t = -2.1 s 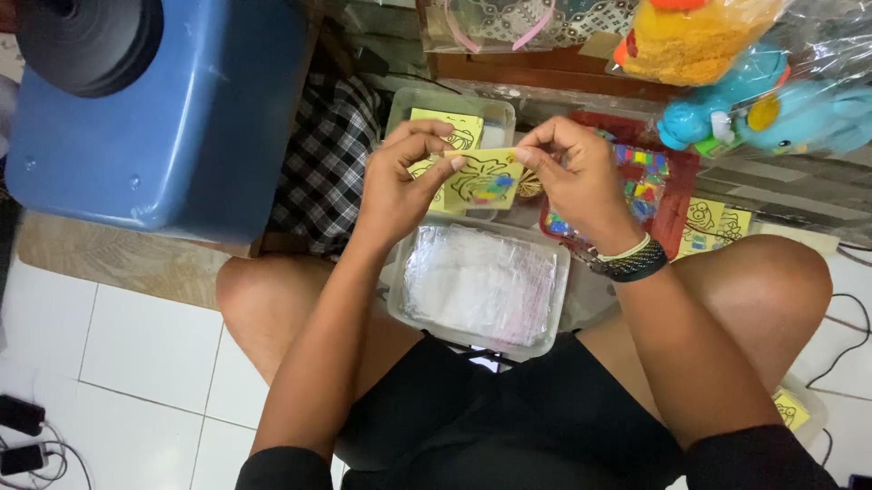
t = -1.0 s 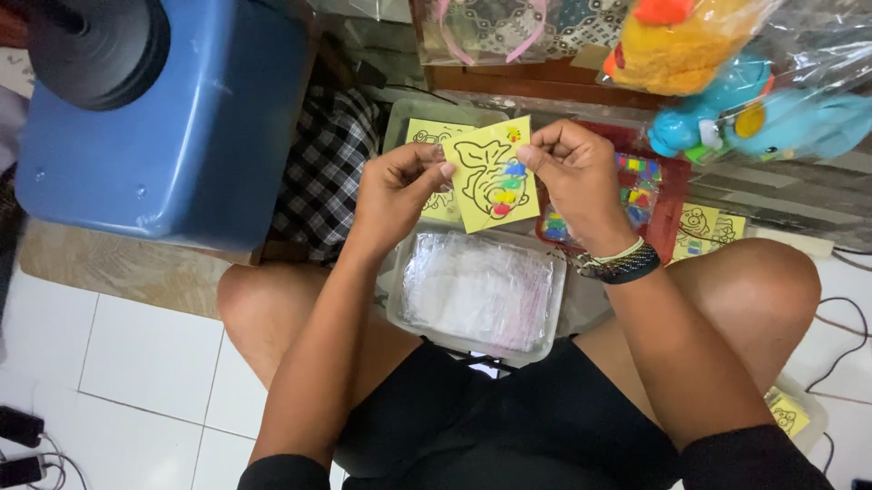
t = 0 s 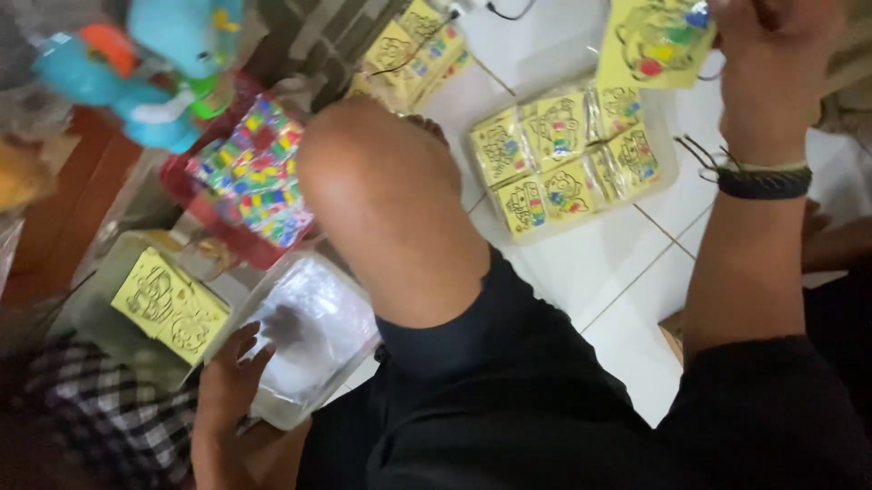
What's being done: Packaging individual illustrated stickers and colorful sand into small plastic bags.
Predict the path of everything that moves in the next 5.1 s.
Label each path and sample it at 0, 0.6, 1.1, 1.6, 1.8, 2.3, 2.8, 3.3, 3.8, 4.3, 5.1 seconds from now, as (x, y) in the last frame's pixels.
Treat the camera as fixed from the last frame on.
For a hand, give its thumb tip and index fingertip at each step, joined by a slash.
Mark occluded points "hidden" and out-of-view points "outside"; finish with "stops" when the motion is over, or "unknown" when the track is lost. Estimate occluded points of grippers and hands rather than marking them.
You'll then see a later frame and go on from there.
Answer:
bagged yellow fish sticker with sand: (657, 38) (638, 153) (618, 164) (651, 162) (651, 162) (651, 162) (651, 162) (651, 162) (651, 162) hidden hidden
left hand: (270, 353)/(257, 330) (282, 382)/(261, 354) (292, 388)/(267, 360) (307, 365)/(284, 343) (306, 353)/(289, 330) (299, 343)/(298, 334) (302, 348)/(310, 348) (295, 364)/(304, 357) (296, 362)/(304, 355) (228, 392)/(231, 387) (115, 417)/(82, 377)
right hand: (726, 0)/(729, 2) (665, 136)/(666, 135) (641, 160)/(646, 145) (552, 154)/(553, 142) (455, 174)/(455, 162) (528, 164)/(514, 161) (473, 187)/(470, 199) (471, 190)/(478, 197) (434, 149)/(456, 161) (167, 450)/(140, 411) (80, 376)/(76, 371)

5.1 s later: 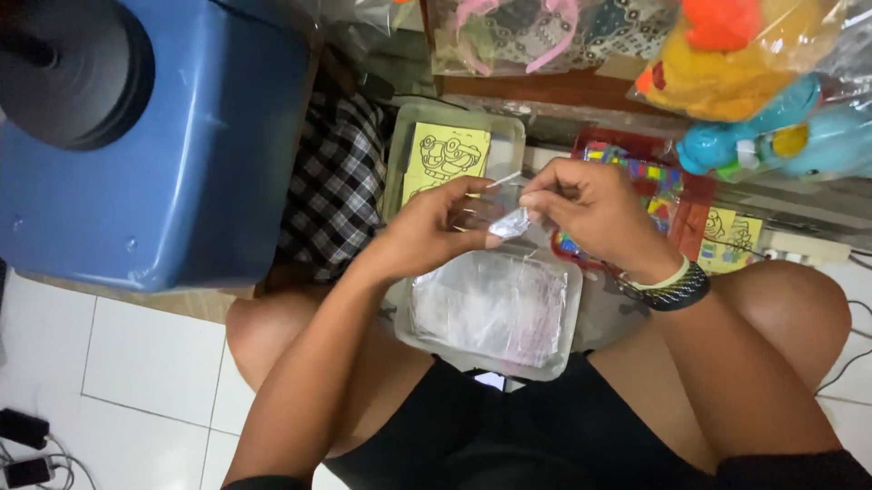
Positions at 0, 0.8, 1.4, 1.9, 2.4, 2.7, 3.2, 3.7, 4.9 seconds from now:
yellow car sticker card: (448, 152) (448, 152) (448, 152) (462, 168) (478, 186) (544, 188) (596, 113) (551, 132) (479, 226)
small clear plastic bag: (496, 212) (497, 221) (430, 111) (424, 113) (426, 114) (442, 136) (499, 207) (492, 214) (485, 211)
left hand: (493, 244)/(495, 189) (503, 208)/(500, 190) (433, 145)/(430, 137) (429, 140)/(422, 120) (430, 145)/(425, 126) (444, 159)/(442, 149) (498, 210)/(498, 200) stops
right hand: (524, 202)/(525, 196) (516, 214)/(522, 182) (505, 192)/(486, 177) (447, 172)/(450, 173) (515, 191)/(516, 188) (587, 172)/(580, 154) (629, 136)/(672, 62) (586, 149)/(612, 78) (504, 216)/(501, 192)

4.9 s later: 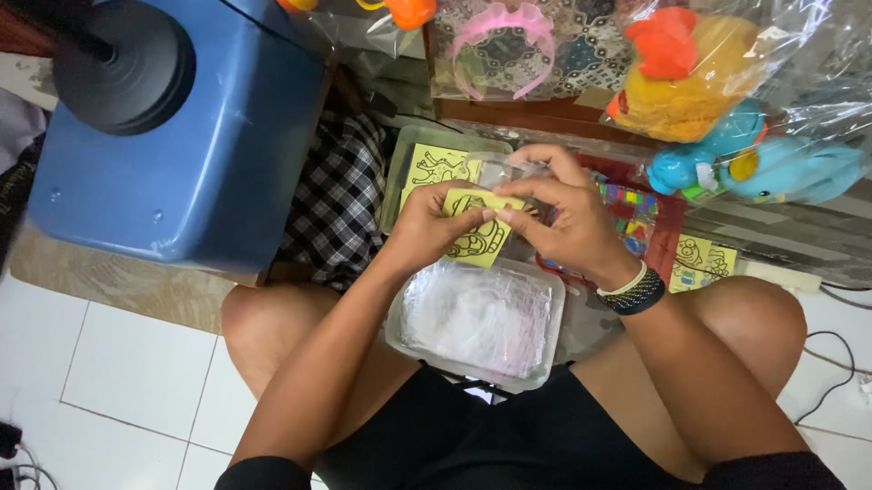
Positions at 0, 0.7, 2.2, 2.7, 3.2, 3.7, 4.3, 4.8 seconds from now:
yellow car sticker card: (477, 226) (495, 214) (453, 200) (455, 200) (485, 210) (504, 219) (495, 219) (494, 219)
small clear plastic bag: (482, 212) (496, 201) (459, 172) (461, 172) (494, 197) (505, 208) (498, 208) (497, 209)
strip of colored sand packets: hidden hidden hidden hidden (591, 179) (537, 187) (527, 194) (526, 195)
left hand: (493, 219)/(491, 207) (489, 220)/(490, 210) (457, 197)/(445, 193) (459, 198)/(448, 199) (475, 214)/(466, 204) (491, 225)/(486, 216) (486, 226)/(486, 209) (483, 225)/(484, 213)
right hand: (499, 216)/(496, 194) (523, 186)/(524, 177) (591, 221)/(597, 220) (592, 223)/(592, 221) (606, 178)/(606, 161) (547, 190)/(545, 170) (533, 201)/(523, 189) (537, 186)/(527, 181)

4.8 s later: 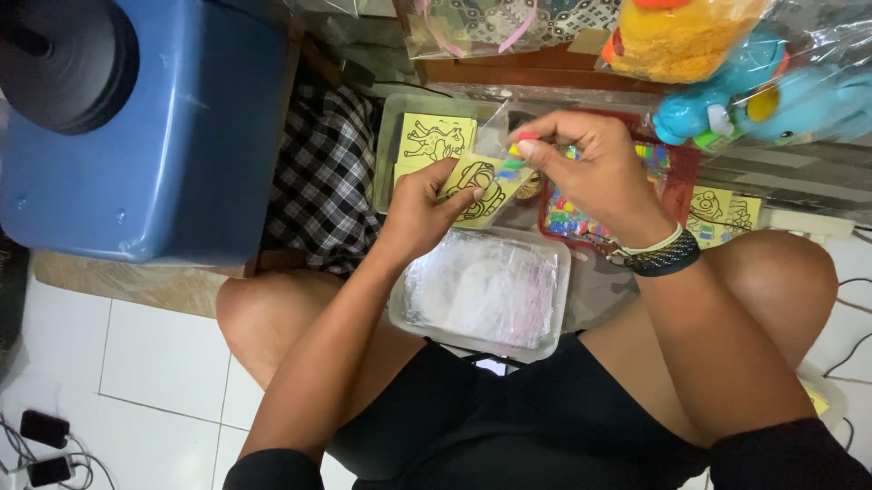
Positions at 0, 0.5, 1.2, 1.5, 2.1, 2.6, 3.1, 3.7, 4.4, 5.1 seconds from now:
yellow car sticker card: (481, 189) (477, 186) (467, 168) (417, 144) (413, 150) (431, 159) (485, 191) (481, 186) (478, 193) (474, 199)
small clear plastic bag: (488, 177) (484, 166) (467, 148) (410, 111) (408, 117) (429, 127) (491, 180) (486, 176) (483, 166) (477, 183)
strip of colored sand packets: (515, 159) (502, 180) (481, 172) (438, 143) (432, 151) (447, 159) (487, 194) (481, 190) (490, 197) (475, 225)
small wooden stick: hidden hidden hidden hidden hidden (524, 171) (529, 138) (523, 146) hidden hidden
left hand: (475, 196)/(474, 183) (477, 191)/(470, 185) (466, 171)/(456, 165) (423, 139)/(413, 135) (419, 145)/(410, 145) (434, 156)/(427, 157) (480, 190)/(475, 188) (473, 187)/(463, 189) (477, 188)/(469, 191) (456, 167)/(466, 159)
right hand: (526, 148)/(515, 143) (530, 127)/(524, 105) (511, 151)/(508, 150) (530, 168)/(536, 145) (532, 170)/(535, 163) (538, 159)/(538, 161) (550, 133)/(554, 120) (542, 140)/(549, 125) (526, 127)/(528, 87) (494, 159)/(494, 166)

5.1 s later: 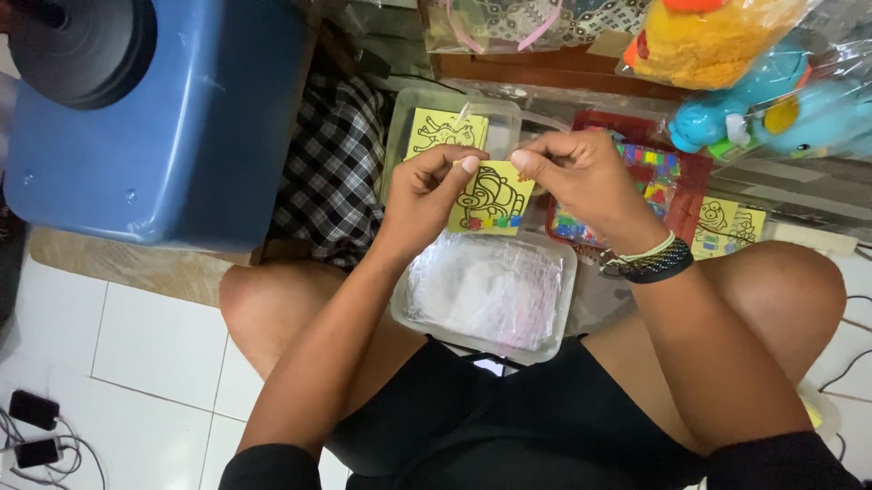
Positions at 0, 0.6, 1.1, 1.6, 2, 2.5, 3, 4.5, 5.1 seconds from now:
yellow car sticker card: (490, 196) (501, 191) (488, 180) (488, 182) (489, 184) (494, 179) (502, 171) (482, 185) (482, 178)
small clear plastic bag: (495, 180) (506, 165) (491, 165) (488, 182) (489, 184) (494, 179) (502, 170) (485, 164) (482, 178)
strip of colored sand packets: (490, 222) (498, 220) (489, 211) (491, 206) (495, 208) (503, 211) (508, 201) (482, 213) (484, 198)
left hand: (474, 162)/(486, 155) (486, 174)/(494, 139) (478, 158)/(483, 122) (469, 166)/(474, 145) (468, 163)/(467, 155) (469, 160)/(458, 168) (462, 156)/(442, 116) (465, 164)/(471, 144) (467, 162)/(469, 149)
right hand: (514, 156)/(513, 163) (541, 126)/(526, 144) (518, 170)/(513, 126) (519, 156)/(513, 143) (520, 157)/(520, 152) (520, 158)/(531, 159) (528, 152)/(544, 155) (537, 156)/(603, 54) (521, 162)/(516, 147)

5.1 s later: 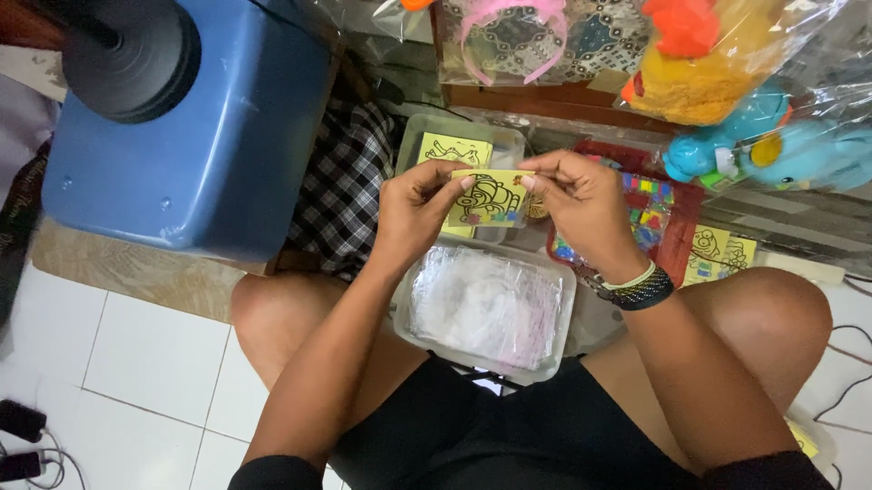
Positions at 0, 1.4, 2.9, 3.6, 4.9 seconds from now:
yellow car sticker card: (489, 197) (510, 179) (656, 426) hidden hidden
small clear plastic bag: (489, 197) (510, 179) (656, 426) hidden hidden
strip of colored sand packets: (490, 216) (527, 210) hidden hidden hidden
left hand: (475, 183)/(478, 171) (498, 193)/(489, 191) (443, 299)/(468, 263) (458, 300)/(471, 275) (409, 232)/(422, 202)
right hand: (526, 183)/(521, 170) (544, 169)/(550, 165) (679, 431)/(679, 427) (746, 368)/(728, 357) (754, 378)/(759, 386)

